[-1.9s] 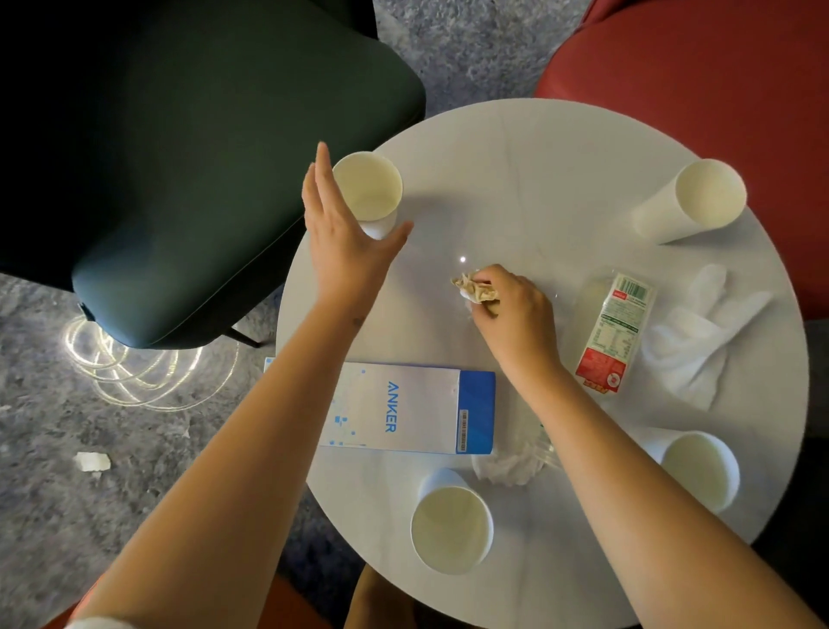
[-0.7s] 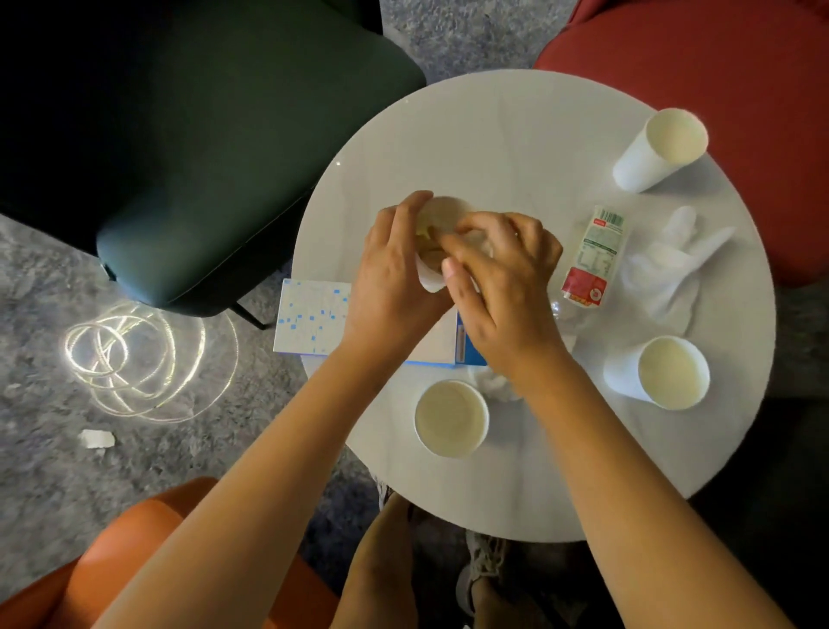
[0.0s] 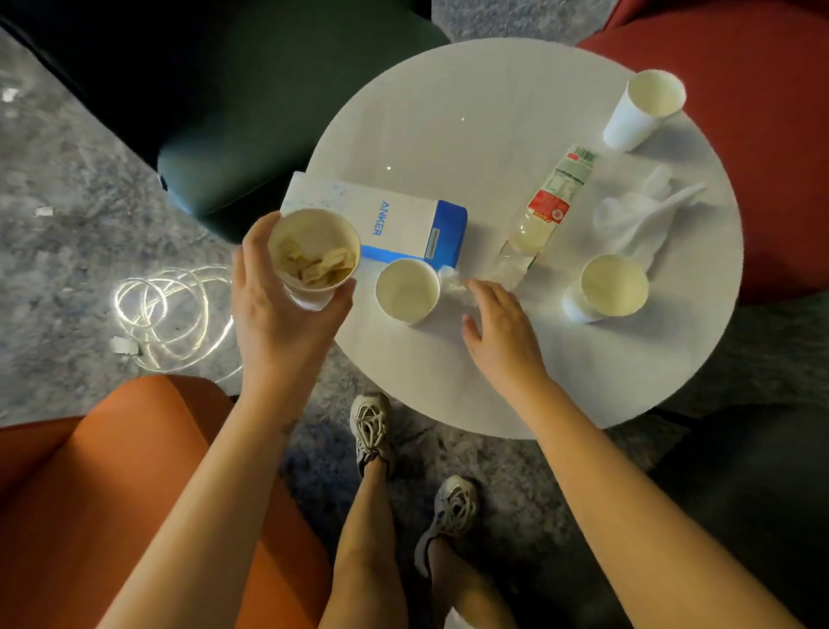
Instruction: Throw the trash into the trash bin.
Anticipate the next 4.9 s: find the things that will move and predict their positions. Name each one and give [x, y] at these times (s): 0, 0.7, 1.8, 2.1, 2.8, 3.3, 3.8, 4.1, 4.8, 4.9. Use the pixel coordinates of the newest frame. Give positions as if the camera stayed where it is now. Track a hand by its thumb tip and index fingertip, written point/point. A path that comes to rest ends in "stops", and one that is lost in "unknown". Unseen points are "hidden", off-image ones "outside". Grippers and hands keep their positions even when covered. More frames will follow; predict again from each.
white paper cup: [315, 255] [368, 367] [319, 275] [389, 253] [518, 172] [642, 180] [647, 199] [631, 110] [659, 29] [668, 45]
white paper cup: [408, 291] [408, 291] [409, 293] [433, 293] [509, 228] hidden hidden hidden hidden hidden
white paper cup: [607, 288] [607, 288] [607, 288] [607, 288] [607, 288] [608, 295] [621, 247] hidden hidden hidden
white paper cup: [645, 109] [645, 109] [645, 109] [645, 109] [645, 109] [645, 109] [645, 109] [645, 109] [651, 112] [665, 114]
stained crumpled tissue: [315, 265] [369, 375] hidden hidden hidden hidden hidden hidden hidden hidden
small crumpled white tissue: [452, 284] [455, 347] [316, 284] [381, 261] [508, 174] [632, 180] [637, 197] [623, 110] [653, 36] [661, 50]
left hand: [347, 281]/[280, 219] [391, 391]/[346, 332] [360, 303]/[289, 231] [414, 285]/[371, 207] [540, 202]/[516, 128] [674, 214]/[660, 139] [656, 243]/[658, 158] [656, 141]/[636, 64] [693, 44]/outside [700, 64]/[656, 12]
right hand: [465, 311]/[468, 276] [465, 356]/[458, 341] [390, 331]/[438, 275] [394, 310]/[432, 266] [503, 248]/[572, 216] [560, 292]/[650, 273] [593, 213]/[701, 199] [616, 187]/[695, 159] [613, 131]/[652, 108] [620, 120]/[657, 98]

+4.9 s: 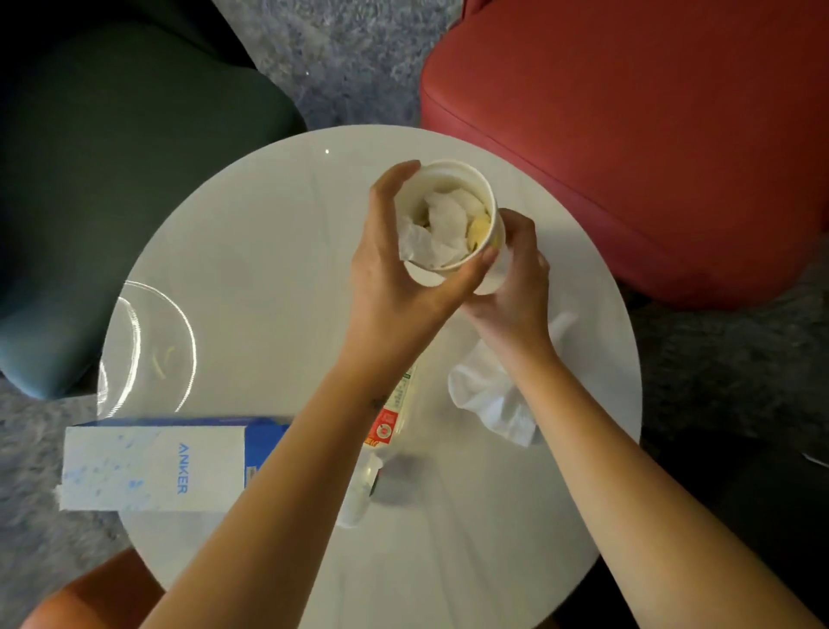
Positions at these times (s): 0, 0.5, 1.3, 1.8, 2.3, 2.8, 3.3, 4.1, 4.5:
white paper cup: [444, 218] [485, 238] [514, 338] [589, 520] outside outside outside outside outside
small crumpled white tissue: [435, 230] [473, 244] [498, 336] hidden hidden hidden hidden hidden hidden
large white tissue: [496, 388] [496, 388] [613, 364] [578, 557] outside outside outside outside outside
left hand: [492, 242]/[416, 169] [521, 265]/[460, 187] [549, 376]/[509, 272] [578, 575]/[585, 451] outside outside outside outside outside
right hand: [441, 268]/[483, 222] [470, 336]/[524, 277] [598, 377]/[605, 334] [544, 552]/[522, 488] outside outside outside outside outside

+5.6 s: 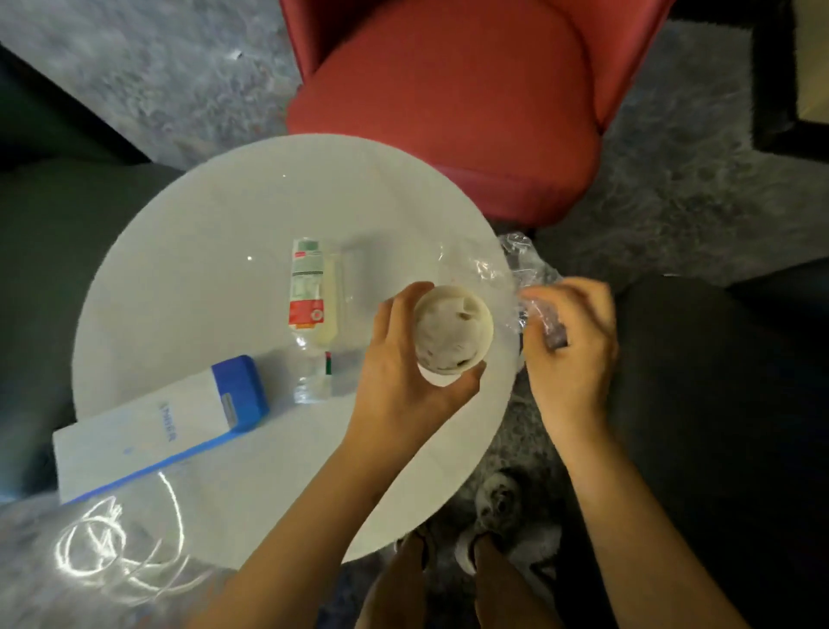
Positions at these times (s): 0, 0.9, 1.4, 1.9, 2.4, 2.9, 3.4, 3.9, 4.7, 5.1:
white paper cup: [451, 332] [364, 399] stops
large white tissue: [449, 331] [351, 408] [351, 408] [351, 408] [351, 408] [351, 408] [351, 408] hidden hidden hidden
clear plastic wrapper: [508, 275] [372, 303] [305, 344] [302, 327] [333, 331] [349, 341] [351, 350] [365, 398] stops
left hand: [484, 369]/[436, 289] [347, 376]/[282, 317] [263, 333]/[303, 309] [296, 319]/[280, 327] [310, 338]/[310, 311] [334, 359]/[318, 327] [338, 349]/[321, 330] [353, 414]/[350, 405] [349, 405]/[365, 401] [323, 421]/[328, 382]
right hand: [529, 313]/[524, 289] [400, 323]/[379, 318] [287, 364]/[290, 353] [332, 342]/[334, 321] [325, 353]/[317, 328] [359, 322]/[358, 300] [357, 359]/[347, 330] [377, 408]/[376, 400] [367, 418]/[370, 396] [353, 450]/[361, 375]

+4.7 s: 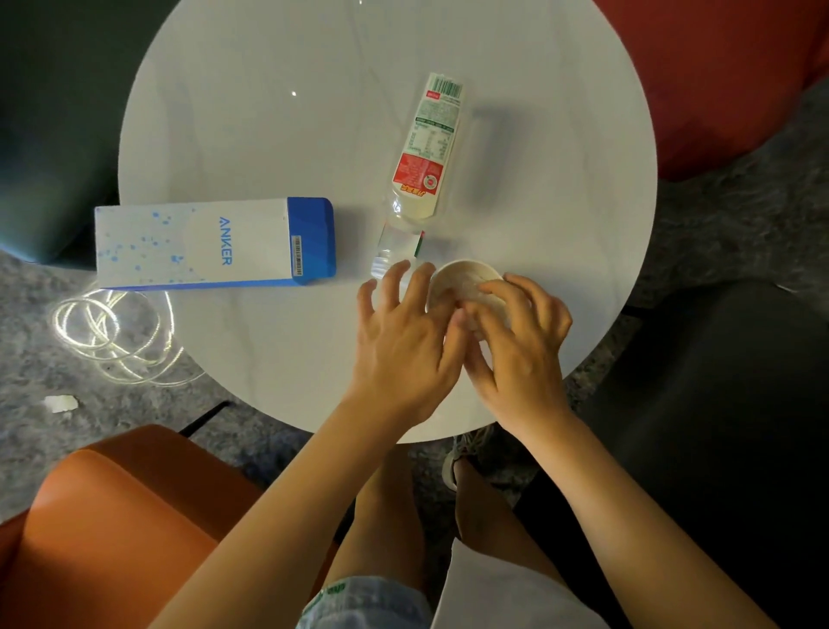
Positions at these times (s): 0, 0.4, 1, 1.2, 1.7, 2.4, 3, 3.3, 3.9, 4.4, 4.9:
white paper cup: [464, 296] [464, 296] [464, 296] [465, 304] [443, 324] [427, 312] [481, 295] stops
clear plastic wrapper: [464, 296] [466, 302] [466, 302] [466, 301] [443, 322] [427, 313] [481, 293] stops
blue and white Anker box: [215, 244] [215, 244] [215, 244] [218, 258] [259, 293] [330, 367] [275, 337] [287, 328] [283, 320] [288, 296] [288, 256]
clear plastic bottle with label: [421, 171] [421, 171] [421, 171] [421, 171] [421, 171] [421, 171] [421, 171] [421, 171] [421, 171] [414, 173] [414, 195]
left hand: [460, 304]/[455, 302] [432, 310]/[439, 267] [278, 286]/[251, 183] [275, 287]/[245, 198] [310, 259]/[268, 225] [382, 280]/[389, 306] [282, 289]/[258, 293] [292, 287]/[259, 287] [313, 257]/[235, 205] [291, 294]/[278, 208] [318, 239]/[306, 188]
right hand: [457, 321]/[463, 299] [434, 350]/[475, 274] [440, 343]/[491, 263] [441, 338]/[490, 260] [418, 363]/[460, 274] [398, 365]/[448, 260] [457, 337]/[497, 262] [455, 341]/[506, 255] [462, 183]/[399, 108] [441, 196]/[402, 129] [434, 225]/[425, 127]

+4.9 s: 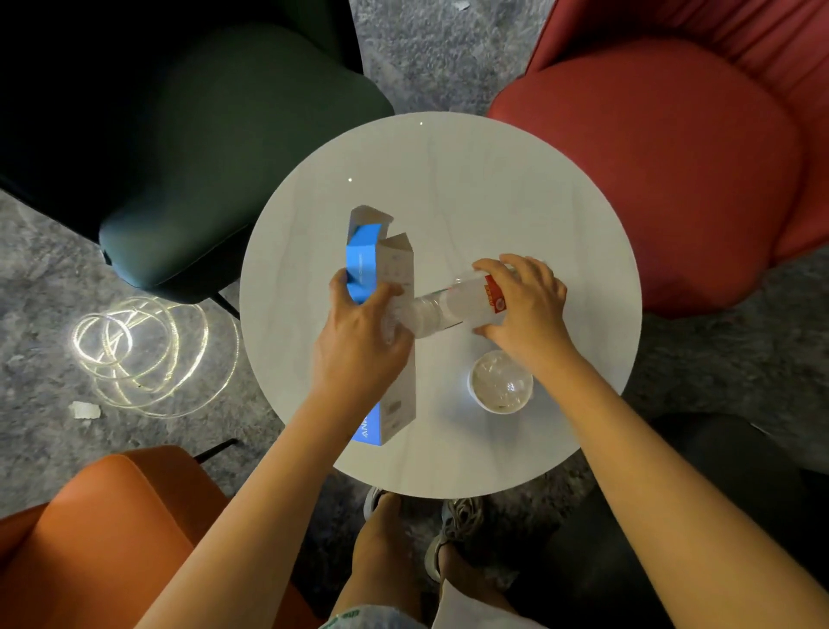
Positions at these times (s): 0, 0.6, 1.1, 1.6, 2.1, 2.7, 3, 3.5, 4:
white paper cup: [500, 383] [500, 383] [490, 385] [414, 395] hidden hidden hidden hidden hidden
clear plastic wrapper: [501, 383] [501, 383] [491, 384] [415, 389] hidden hidden hidden hidden hidden
blue and white Anker box: [381, 331] [404, 320] [354, 299] [170, 517] hidden hidden hidden hidden hidden
clear plastic bottle with label: [464, 303] [467, 308] [418, 314] [259, 476] hidden hidden hidden hidden hidden
left hand: [399, 322]/[397, 289] [444, 332]/[419, 294] [409, 333]/[376, 296] [254, 466]/[192, 433] unknown
right hand: [472, 325]/[477, 261] [467, 341]/[490, 268] [479, 412]/[480, 346] [399, 436]/[385, 328] unknown

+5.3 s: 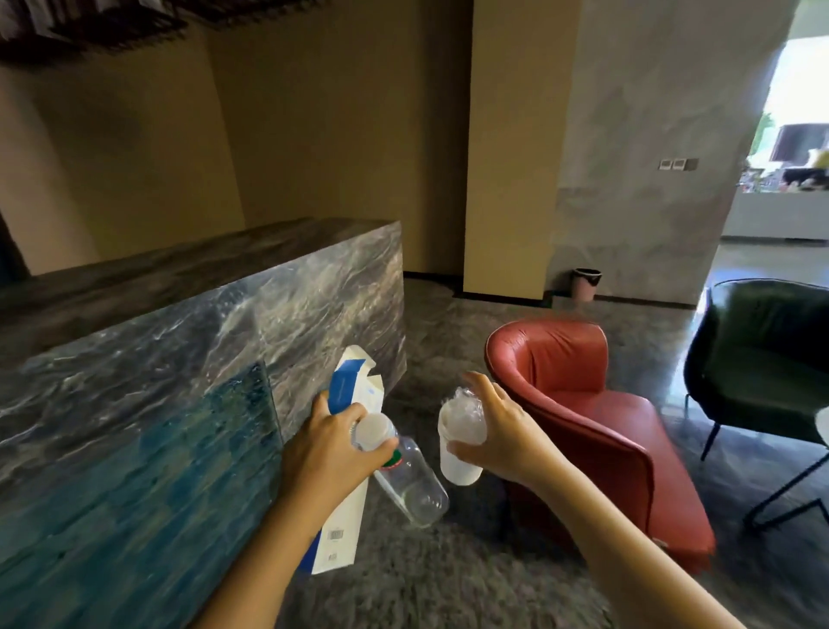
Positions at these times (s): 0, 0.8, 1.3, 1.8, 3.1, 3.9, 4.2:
white paper cup: [462, 441] [465, 261] [492, 239] [522, 225] [590, 215] [604, 243] [599, 258]
clear plastic wrapper: [465, 416] [467, 255] [494, 234] [525, 221] [591, 213] [605, 242] [600, 258]
blue and white Anker box: [341, 460] [430, 258] [461, 235] [497, 222] [568, 214] [587, 238] [585, 253]
clear plastic bottle with label: [405, 473] [447, 265] [472, 242] [505, 227] [575, 217] [594, 239] [592, 254]
left hand: [397, 439]/[362, 435] [449, 252]/[439, 250] [474, 233]/[469, 232] [508, 220]/[504, 219] [576, 213]/[572, 213] [592, 238]/[590, 238] [591, 253]/[588, 253]
right hand: [446, 445]/[459, 374] [458, 261]/[470, 242] [487, 239]/[500, 224] [518, 225]/[530, 214] [587, 215]/[595, 209] [600, 243]/[607, 241] [597, 259]/[601, 257]

